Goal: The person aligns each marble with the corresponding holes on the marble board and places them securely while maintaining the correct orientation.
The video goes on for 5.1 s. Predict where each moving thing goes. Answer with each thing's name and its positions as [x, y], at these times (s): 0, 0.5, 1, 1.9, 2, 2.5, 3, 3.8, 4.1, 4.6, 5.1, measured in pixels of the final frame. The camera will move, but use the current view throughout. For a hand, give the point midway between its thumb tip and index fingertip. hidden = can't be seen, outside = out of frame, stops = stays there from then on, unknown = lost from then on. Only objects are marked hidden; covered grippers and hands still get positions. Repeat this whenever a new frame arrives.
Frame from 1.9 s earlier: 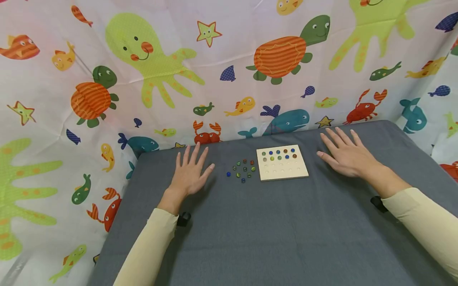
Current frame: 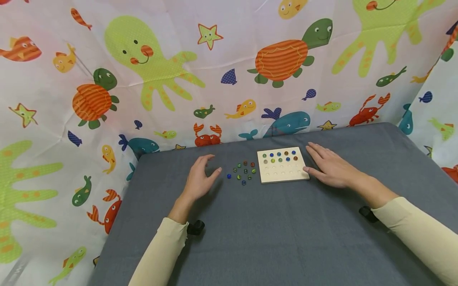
left hand: [221, 162] [224, 168] [225, 172] [231, 176] [231, 176] stops

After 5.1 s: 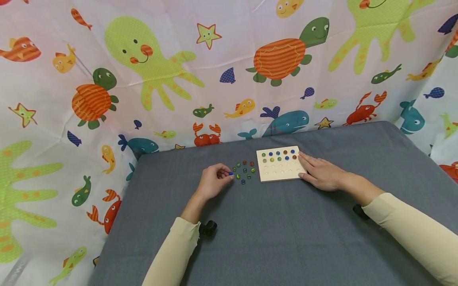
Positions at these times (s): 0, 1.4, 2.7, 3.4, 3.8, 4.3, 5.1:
dark blue marble: [231, 173] [240, 171] [251, 168] [261, 169] [266, 167] [270, 167] [278, 168]
left hand: [234, 175] [244, 172] [255, 170] [264, 170] [268, 168] [273, 168] [281, 168]

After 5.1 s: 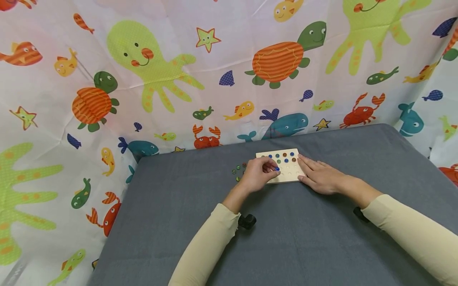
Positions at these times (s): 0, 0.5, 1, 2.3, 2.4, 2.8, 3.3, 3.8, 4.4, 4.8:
dark blue marble: [277, 169] [283, 168] [286, 167] [292, 164] [293, 164] [293, 164] stops
left hand: [280, 170] [286, 169] [289, 168] [295, 165] stops

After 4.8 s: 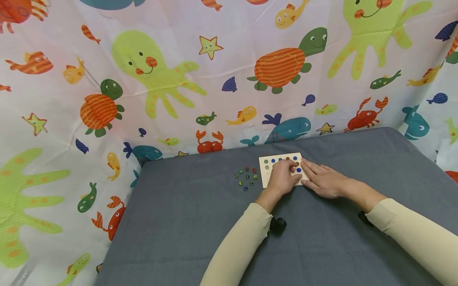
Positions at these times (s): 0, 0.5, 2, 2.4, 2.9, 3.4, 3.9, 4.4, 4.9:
left hand: [301, 169] [300, 170] [275, 174] [266, 174] [255, 175] [248, 179] [246, 183] [247, 188] [248, 187]

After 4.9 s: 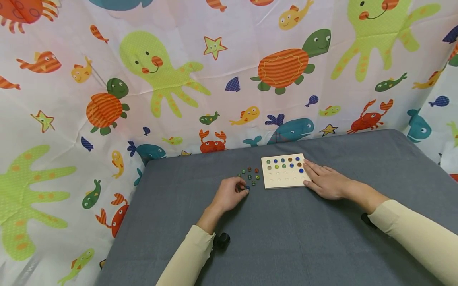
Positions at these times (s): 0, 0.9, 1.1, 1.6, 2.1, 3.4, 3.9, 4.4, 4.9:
clear marble with blue swirl: [248, 188] [248, 188] [248, 188] [250, 188] [256, 187] [274, 182] [278, 180] [282, 179] [287, 178]
left hand: [250, 187] [251, 188] [252, 189] [253, 189] [259, 187] [277, 183] [282, 181] [286, 179] [290, 178]

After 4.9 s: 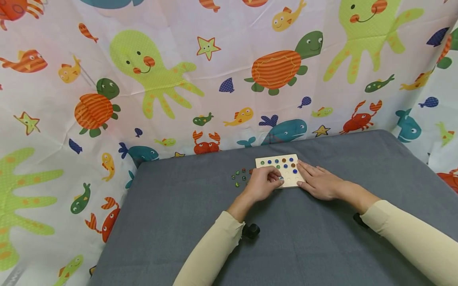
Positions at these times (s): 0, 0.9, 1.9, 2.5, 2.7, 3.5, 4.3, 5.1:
clear marble with blue swirl: [281, 179] [287, 176] [292, 174] [296, 175] stops
left hand: [284, 179] [289, 175] [295, 173] [298, 173] [299, 173] [299, 175] [297, 175] [286, 173]

